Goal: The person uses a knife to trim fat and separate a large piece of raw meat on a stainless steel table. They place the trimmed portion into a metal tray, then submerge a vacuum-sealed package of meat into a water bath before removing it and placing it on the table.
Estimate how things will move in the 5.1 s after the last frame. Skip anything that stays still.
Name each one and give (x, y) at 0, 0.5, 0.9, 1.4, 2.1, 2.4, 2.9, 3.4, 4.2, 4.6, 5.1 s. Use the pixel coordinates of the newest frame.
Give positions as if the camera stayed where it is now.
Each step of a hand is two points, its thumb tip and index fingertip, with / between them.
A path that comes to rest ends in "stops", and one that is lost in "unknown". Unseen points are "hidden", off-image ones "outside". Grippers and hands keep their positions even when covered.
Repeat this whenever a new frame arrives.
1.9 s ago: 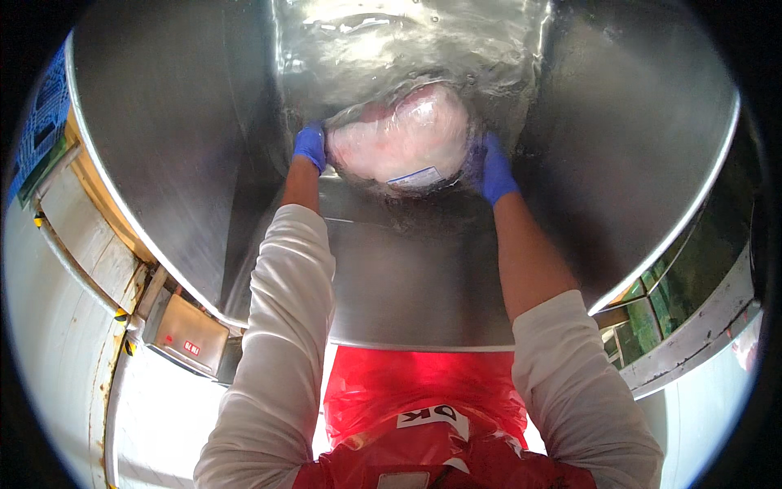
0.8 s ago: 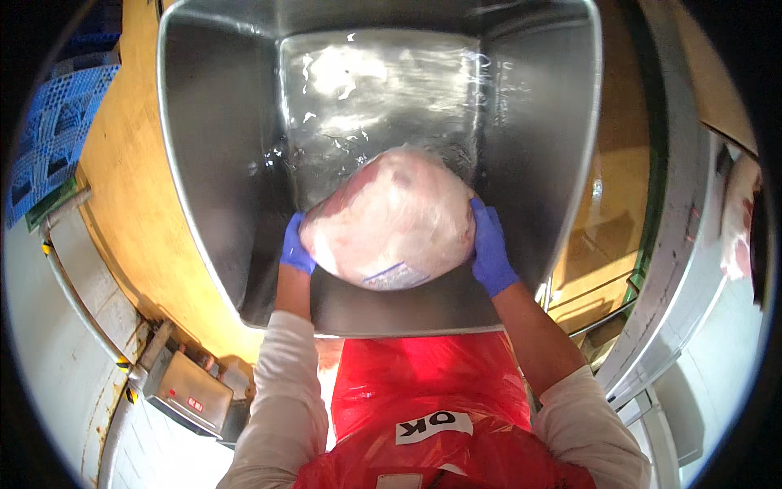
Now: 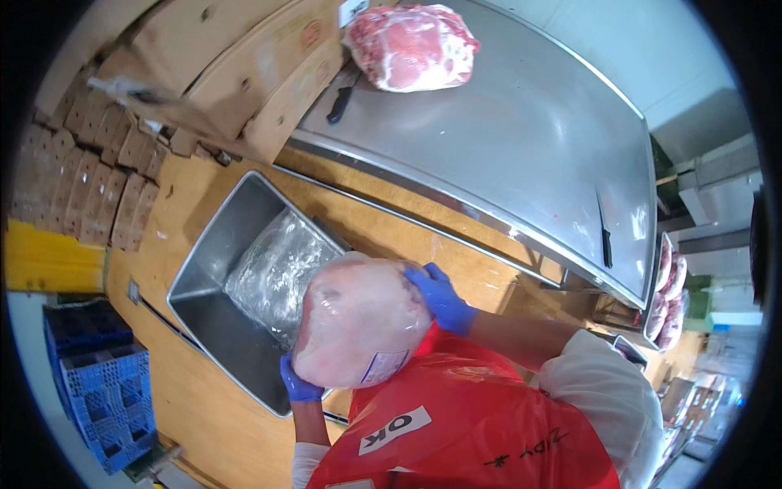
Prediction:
large pork cut with pale fat cap: (362, 322) (536, 173) (562, 162) (555, 159) (555, 168) (579, 160) (579, 165) (575, 163) (563, 164) (564, 160) (582, 184)
clear plastic wrap: (362, 322) (536, 173) (558, 163) (552, 157) (546, 167) (577, 162) (574, 176) (569, 176) (551, 177) (551, 174) (578, 176)
left hand: (290, 351)/(306, 335) (457, 139)/(461, 131) (531, 174)/(524, 132) (505, 115)/(497, 108) (453, 94)/(454, 98) (526, 226)/(527, 195) (540, 198)/(544, 188) (540, 164)/(541, 162) (493, 200)/(479, 178) (488, 153)/(491, 157) (563, 153)/(567, 159)
right hand: (407, 273)/(412, 278) (593, 171)/(582, 165) (586, 175)/(597, 164) (598, 175)/(602, 176) (569, 253)/(576, 249) (560, 226)/(554, 225) (593, 205)/(597, 197) (599, 199)/(601, 199) (563, 198)/(562, 198) (566, 213)/(566, 213) (620, 196)/(626, 189)

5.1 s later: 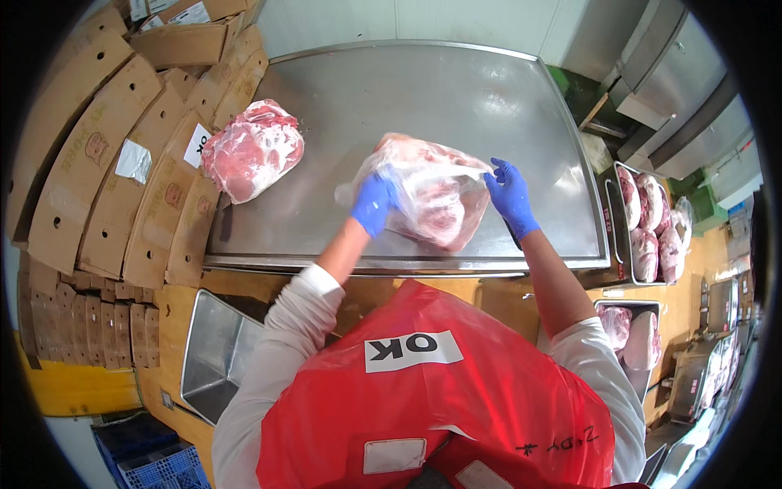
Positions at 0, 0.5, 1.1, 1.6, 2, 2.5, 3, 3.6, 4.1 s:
large pork cut with pale fat cap: (428, 191) (426, 204) (424, 204) (431, 205) (430, 208) (427, 212) (428, 213) (426, 217) (436, 220)
clear plastic wrap: (418, 186) (359, 170) (388, 222) (421, 222) (423, 220) (459, 232) (429, 224) (429, 231) (435, 235)
left hand: (388, 175)/(397, 177) (267, 87)/(269, 90) (304, 226)/(287, 206) (403, 199)/(388, 174) (393, 190)/(380, 195) (362, 188)/(353, 194) (380, 133)/(376, 136) (341, 227)/(356, 227) (369, 257)/(367, 261)
right hand: (485, 175)/(493, 162) (443, 230)/(461, 188) (413, 202)/(406, 198) (466, 219)/(477, 204) (441, 185)/(444, 174) (571, 265)/(572, 268) (505, 217)/(509, 202) (508, 218)/(511, 217) (518, 223)/(519, 225)

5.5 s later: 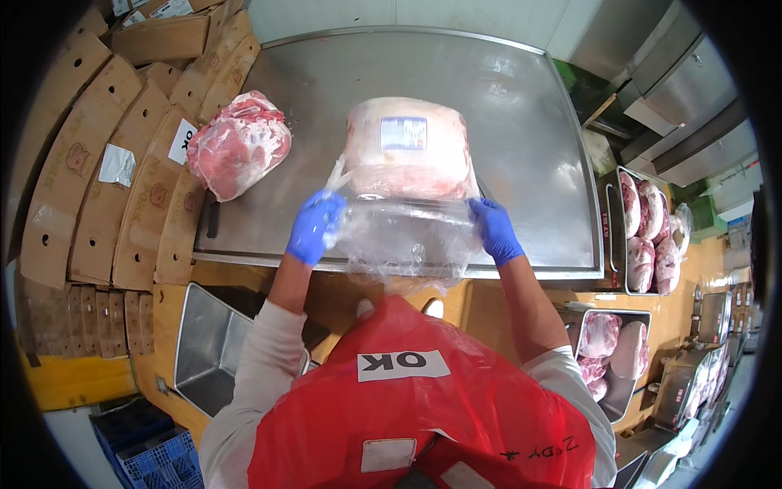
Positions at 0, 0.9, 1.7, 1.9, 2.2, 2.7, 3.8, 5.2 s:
clear plastic wrap: (406, 214) (385, 198) (394, 201) (393, 192) (391, 218) stops
left hand: (334, 207)/(339, 206) (315, 147)/(318, 137) (359, 201)/(358, 195) (365, 209)/(357, 197) (364, 231)/(362, 221) (310, 172)/(310, 156) (327, 25)/(344, 27) outside
right hand: (472, 199)/(466, 204) (464, 163)/(463, 167) (438, 176)/(439, 185) (431, 199)/(437, 196) (437, 242)/(442, 230) (455, 180)/(455, 170) (352, 171)/(352, 153) (263, 345)/(264, 331)

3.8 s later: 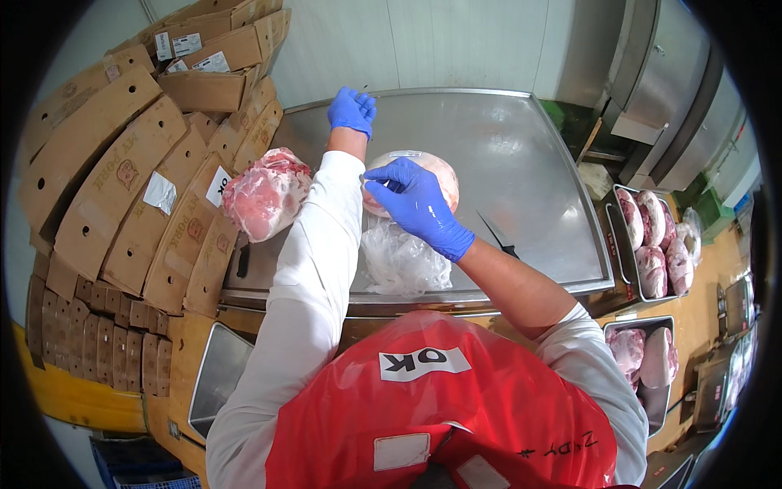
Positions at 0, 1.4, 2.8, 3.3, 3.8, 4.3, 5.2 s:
large pork cut with pale fat cap: (413, 181) (413, 181) (413, 181) (414, 160) (395, 179) (375, 182) (390, 187)
clear plastic wrap: (404, 258) (404, 258) (419, 271) (412, 205) (397, 255) (402, 221) (406, 225)
left hand: (344, 88)/(357, 90) (316, 31)/(312, 33) (409, 234)/(406, 240) (392, 174)/(398, 174) (370, 266)/(373, 266) (365, 222)/(365, 207) (383, 210)/(364, 195)
right hand: (371, 187)/(371, 175) (296, 310)/(297, 302) (425, 238)/(425, 238) (428, 181)/(424, 184) (421, 276)/(419, 269) (451, 199)/(444, 186) (392, 157)/(396, 152)

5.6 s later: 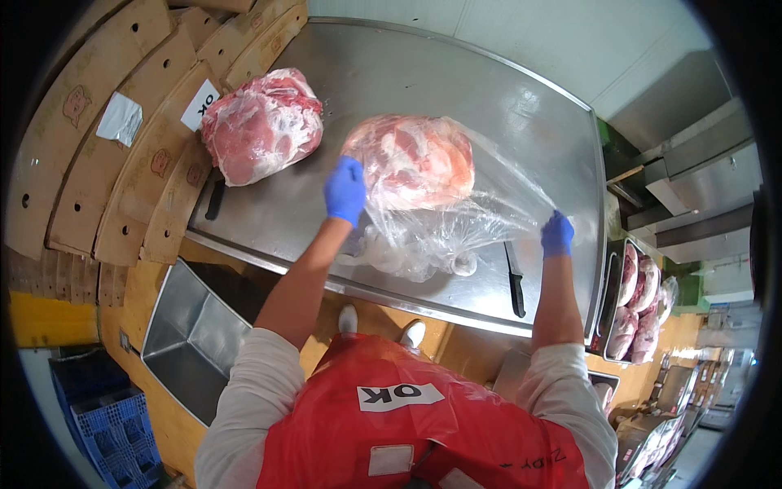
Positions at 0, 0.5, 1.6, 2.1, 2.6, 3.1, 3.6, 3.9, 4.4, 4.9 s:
large pork cut with pale fat cap: (408, 161) (400, 168) (402, 178) (404, 183) (414, 178) (409, 211) (406, 230) (407, 229) (458, 160) (481, 126)
clear plastic wrap: (441, 216) (431, 237) (408, 233) (408, 238) (415, 247) (415, 280) (418, 290) (408, 294) (455, 223) (424, 240)
left hand: (362, 168)/(356, 167) (365, 166)/(362, 162) (342, 162)/(340, 168) (308, 230)/(302, 229) (397, 225)/(389, 216) (380, 249)/(380, 246) (381, 257)/(380, 248) (381, 258)/(378, 242) (443, 186)/(450, 191) (376, 264)/(383, 269)
right hand: (556, 209)/(553, 209) (518, 297)/(516, 303) (475, 171)/(484, 156) (510, 210)/(514, 206) (455, 238)/(464, 231) (461, 287)/(470, 275) (471, 296)/(474, 286) (456, 284)/(452, 274) (506, 223)/(489, 213) (452, 276)/(450, 270)

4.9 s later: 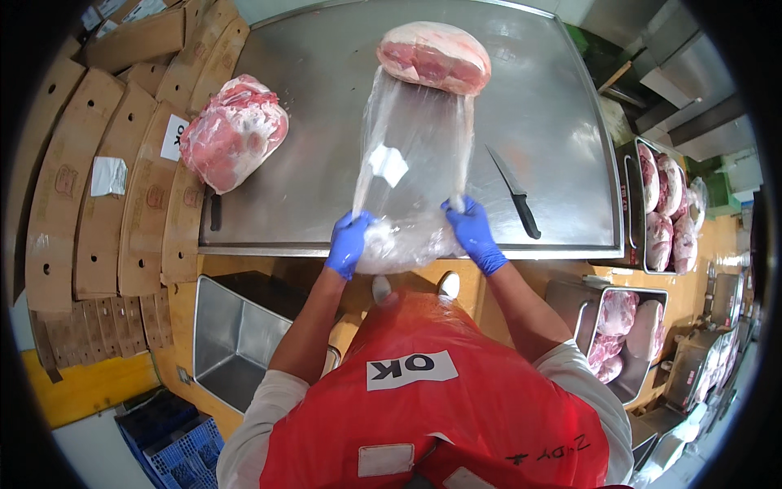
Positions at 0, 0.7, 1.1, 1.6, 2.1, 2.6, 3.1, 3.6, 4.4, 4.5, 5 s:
large pork cut with pale fat cap: (434, 57) (428, 85) (429, 86) (429, 86) (429, 86) (428, 87) (418, 138) (416, 120) (358, 145) (352, 149) (393, 182)
clear plastic wrap: (411, 183) (411, 159) (411, 177) (419, 157) (420, 157) (417, 164) (407, 210) (383, 194) (292, 224) (294, 212) (370, 188)
left hand: (367, 219)/(375, 222) (365, 191)/(364, 176) (361, 219)/(340, 230) (415, 178)/(416, 178) (399, 162)/(419, 183) (424, 179)/(424, 178) (401, 194)/(403, 191) (356, 182)/(353, 158) (261, 238)/(258, 233) (264, 235)/(246, 236) (369, 160)/(340, 119)
right hand: (447, 211)/(444, 206) (460, 186)/(472, 169) (472, 233)/(493, 216) (441, 169)/(447, 174) (422, 169)/(429, 158) (421, 214)/(425, 207) (435, 193)/(438, 149) (452, 131)/(470, 97) (387, 179)/(383, 172) (402, 175)/(400, 167) (439, 226)/(449, 228)

